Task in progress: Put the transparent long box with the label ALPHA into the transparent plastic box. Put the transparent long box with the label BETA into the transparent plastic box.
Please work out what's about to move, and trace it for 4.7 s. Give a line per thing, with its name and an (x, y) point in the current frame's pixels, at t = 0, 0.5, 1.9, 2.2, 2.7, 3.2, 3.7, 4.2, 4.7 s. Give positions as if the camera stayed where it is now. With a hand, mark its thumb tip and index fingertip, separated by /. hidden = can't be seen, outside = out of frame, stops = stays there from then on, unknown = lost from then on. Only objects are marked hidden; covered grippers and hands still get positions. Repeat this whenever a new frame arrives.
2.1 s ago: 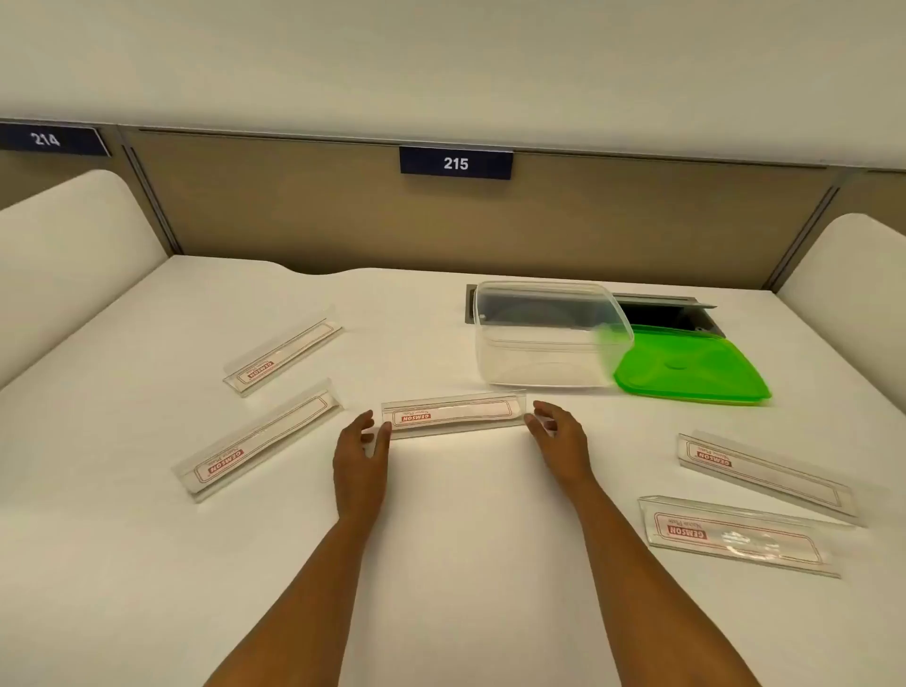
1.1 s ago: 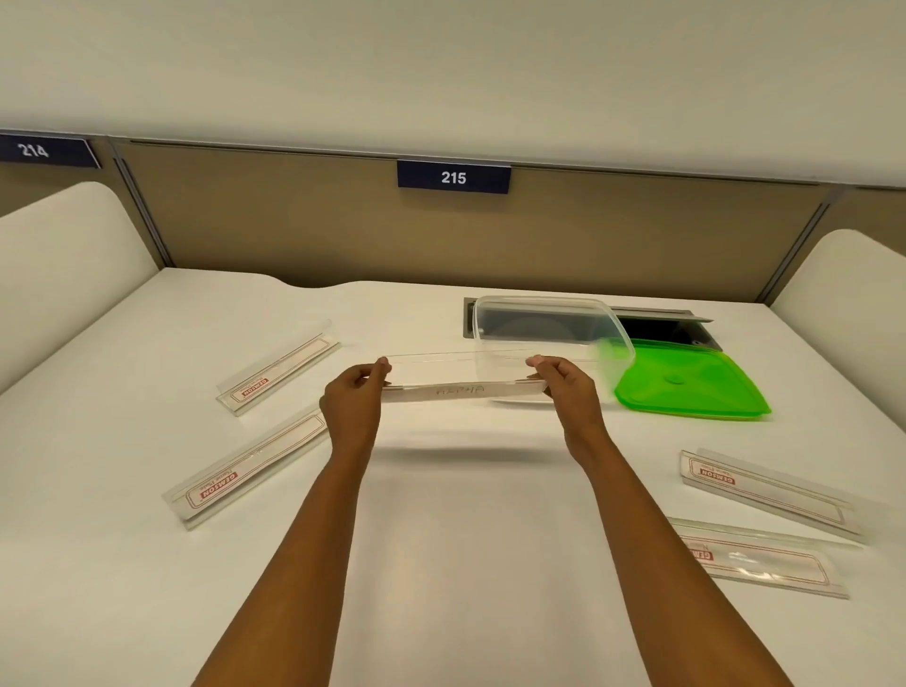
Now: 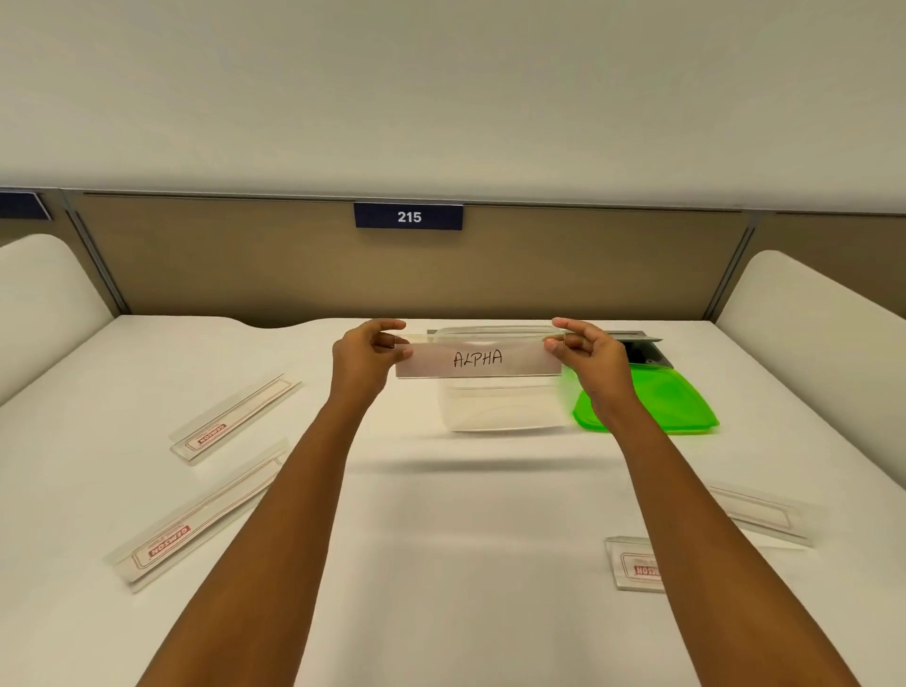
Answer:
transparent long box labeled ALPHA: (477, 357) (507, 337) (498, 378) stops
left hand: (404, 352)/(400, 328) (438, 330)/(437, 317) (445, 359)/(441, 352) (445, 361)/(440, 353) (453, 354)/(446, 351) (423, 328)/(413, 321) (261, 361)/(250, 351) (140, 421)/(137, 428) (128, 441)/(151, 441)
right hand: (547, 346)/(552, 323) (569, 327)/(569, 314) (551, 355)/(544, 351) (550, 356)/(543, 351) (551, 355)/(541, 351) (510, 336)/(513, 325) (376, 347)/(382, 336) (293, 374)/(306, 359) (295, 379)/(304, 366)

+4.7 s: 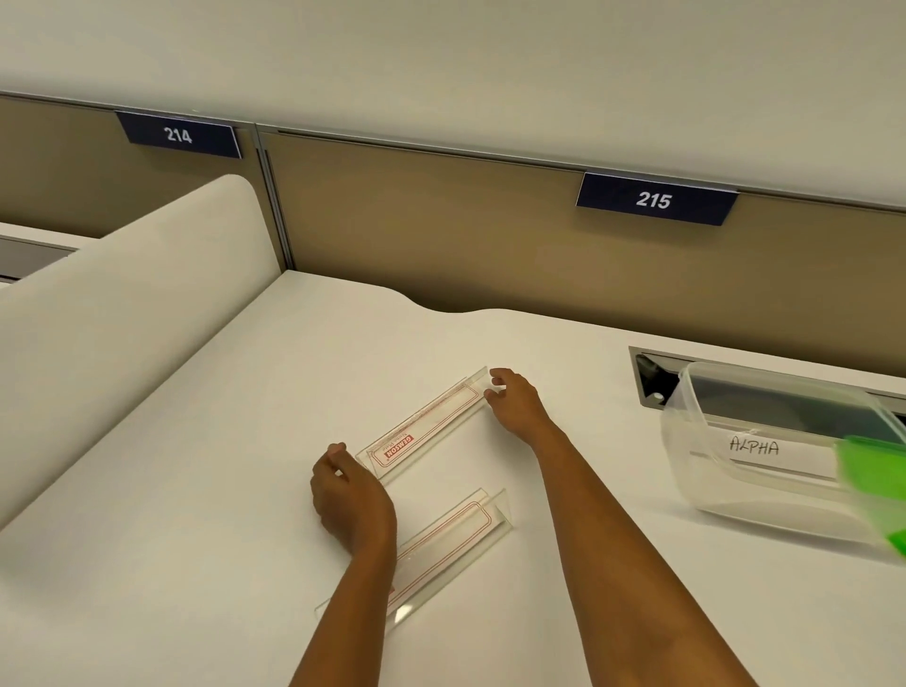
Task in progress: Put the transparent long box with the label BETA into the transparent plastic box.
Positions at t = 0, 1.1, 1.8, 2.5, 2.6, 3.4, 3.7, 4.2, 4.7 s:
transparent long box labeled BETA: (425, 424) (541, 380) (770, 400) (871, 411) (861, 415) (796, 461) (781, 479) (775, 493) (778, 494)
left hand: (326, 452)/(340, 447) (467, 349)/(458, 364) (711, 392)/(667, 347) (810, 382)/(783, 360) (799, 387)/(775, 368) (737, 434)/(714, 405) (726, 454)/(707, 418) (720, 443)/(708, 419) (722, 443)/(712, 430)
right hand: (489, 392)/(493, 374) (629, 336)/(649, 317) (901, 398)/(884, 367) outside outside (891, 466)/(868, 443) (874, 484)/(850, 465) (873, 475)/(838, 476) (865, 480)/(836, 476)

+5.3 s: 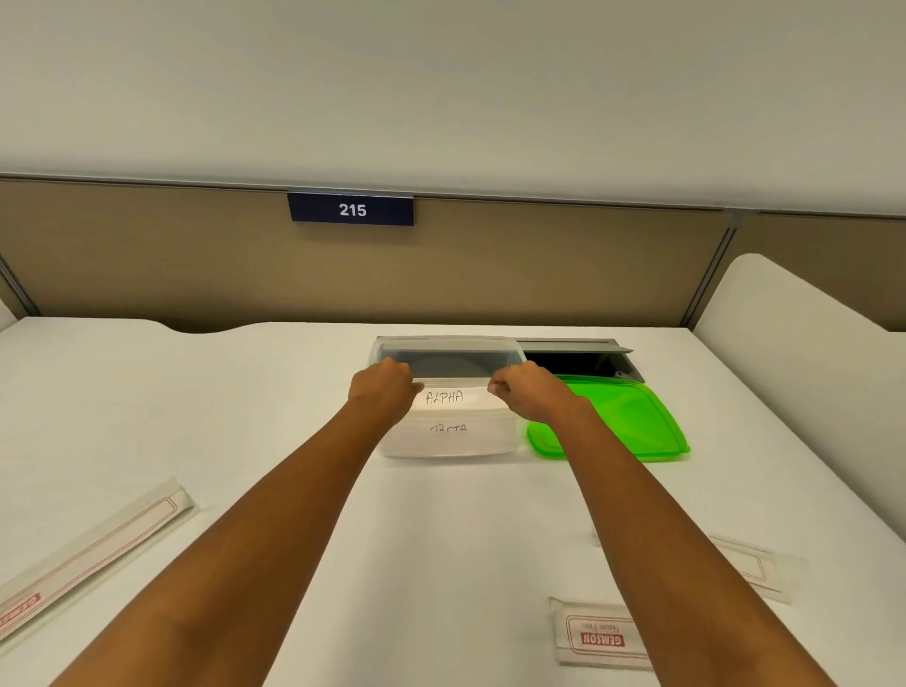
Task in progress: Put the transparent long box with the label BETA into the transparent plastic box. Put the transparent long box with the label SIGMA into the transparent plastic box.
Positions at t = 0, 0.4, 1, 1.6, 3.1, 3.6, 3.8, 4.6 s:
transparent long box labeled SIGMA: (609, 635) (609, 635) (609, 635) (609, 635) (670, 534) (668, 496) (669, 473) (514, 454)
left hand: (420, 378)/(397, 382) (430, 404)/(416, 396) (502, 564)/(488, 535) (527, 590)/(528, 597) (655, 575)/(642, 555) (750, 636)/(745, 603) (680, 619)/(686, 599) (496, 477)/(490, 456)
right hand: (497, 382)/(495, 388) (521, 433)/(519, 413) (695, 582)/(687, 546) (800, 607)/(769, 605) (755, 555)/(729, 560) (715, 540)/(707, 542) (741, 542)/(728, 500) (621, 457)/(625, 437)

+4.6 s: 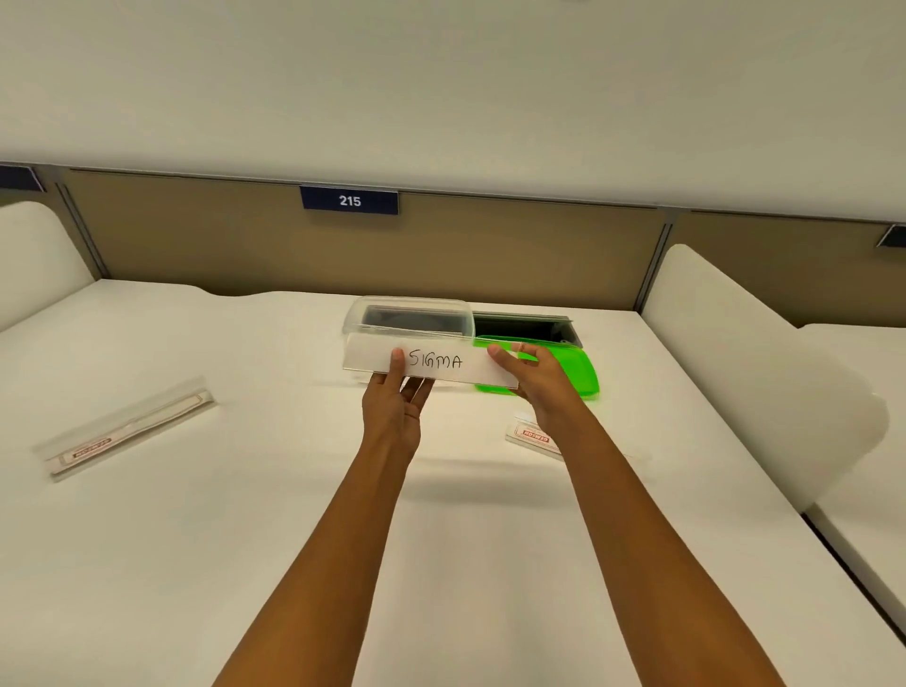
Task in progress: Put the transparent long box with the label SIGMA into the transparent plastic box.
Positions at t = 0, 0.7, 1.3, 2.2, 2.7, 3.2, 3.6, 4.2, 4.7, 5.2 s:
transparent long box labeled SIGMA: (432, 358) (391, 321) (402, 304) (417, 325) (415, 345) stops
left hand: (400, 351)/(403, 344) (322, 308)/(321, 297) (332, 299)/(334, 275) (368, 313)/(365, 297) (366, 326)/(364, 312) (377, 322)/(378, 316) (382, 325)/(382, 321) (383, 318)/(382, 320) (379, 345)/(374, 329) (469, 380)/(469, 399)
right hand: (488, 347)/(508, 347) (429, 310)/(439, 298) (444, 296)/(451, 281) (456, 319)/(461, 308) (453, 329)/(459, 320) (454, 322)/(450, 320) (452, 327)/(448, 323) (453, 325)/(450, 325) (448, 353)/(462, 336) (605, 405)/(614, 411)

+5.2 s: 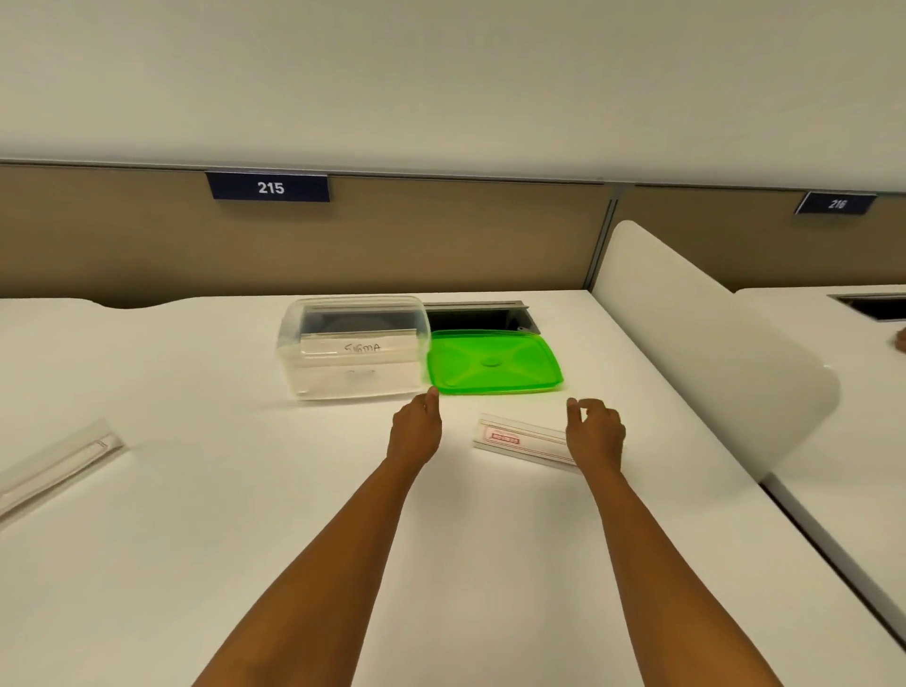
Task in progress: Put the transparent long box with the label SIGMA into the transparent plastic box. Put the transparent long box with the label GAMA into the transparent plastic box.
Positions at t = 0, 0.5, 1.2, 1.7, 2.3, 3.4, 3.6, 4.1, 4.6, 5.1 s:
transparent long box labeled GAMA: (541, 443) (556, 450) (546, 414) (493, 367) (397, 343) (336, 312) (341, 317) (352, 353) (353, 371) (353, 372)
left hand: (431, 391)/(432, 408) (484, 389)/(489, 417) (499, 387)/(482, 387) (426, 343)/(414, 333) (331, 325)/(324, 309) (269, 313)/(270, 297) (283, 311)/(282, 298) (301, 350)/(296, 329) (299, 345)/(298, 338) (303, 344)/(304, 341)
right hand: (575, 402)/(583, 405) (622, 425)/(624, 458) (578, 387)/(575, 399) (527, 359)/(521, 359) (473, 297)/(457, 312) (396, 302)/(396, 289) (397, 307)/(399, 295) (401, 345)/(401, 334) (408, 342)/(399, 348) (402, 346)/(394, 350)

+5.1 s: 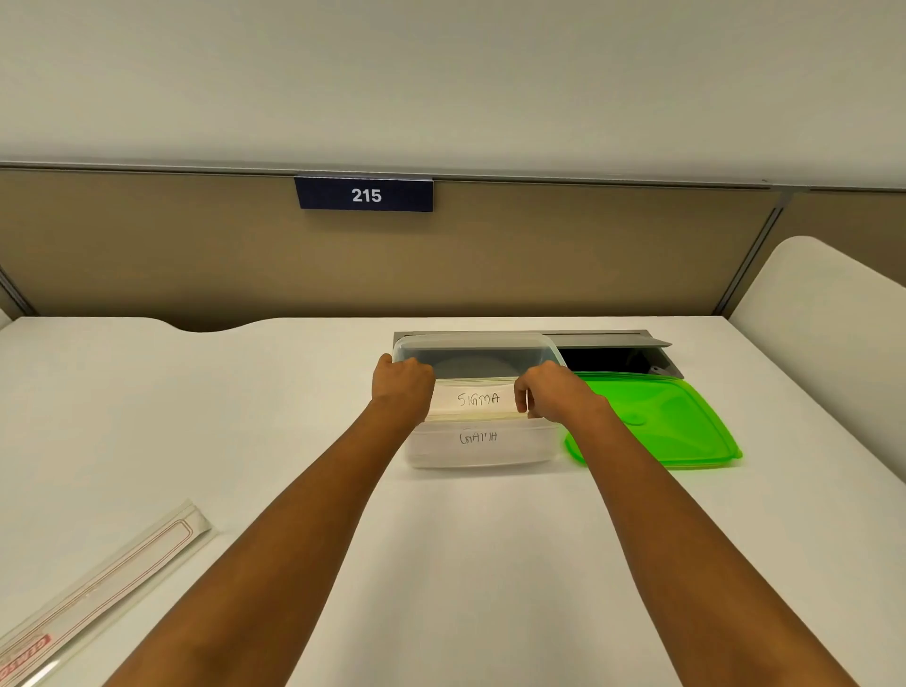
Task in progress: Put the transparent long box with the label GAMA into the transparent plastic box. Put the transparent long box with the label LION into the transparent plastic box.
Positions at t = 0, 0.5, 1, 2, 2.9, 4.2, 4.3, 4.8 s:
transparent long box labeled LION: (85, 595) (85, 595) (85, 595) (85, 595) (85, 572) (406, 413) (425, 398) (487, 348)
left hand: (416, 398)/(415, 391) (434, 392)/(416, 383) (434, 432)/(412, 414) outside outside (304, 418)/(295, 387) (327, 399)/(318, 372) (407, 331)/(401, 315)
right hand: (538, 404)/(525, 407) (531, 394)/(524, 400) (531, 424)/(531, 406) (225, 505)/(230, 479) (177, 511)/(187, 477) (504, 398)/(502, 371) (519, 383)/(520, 360) (565, 331)/(567, 316)

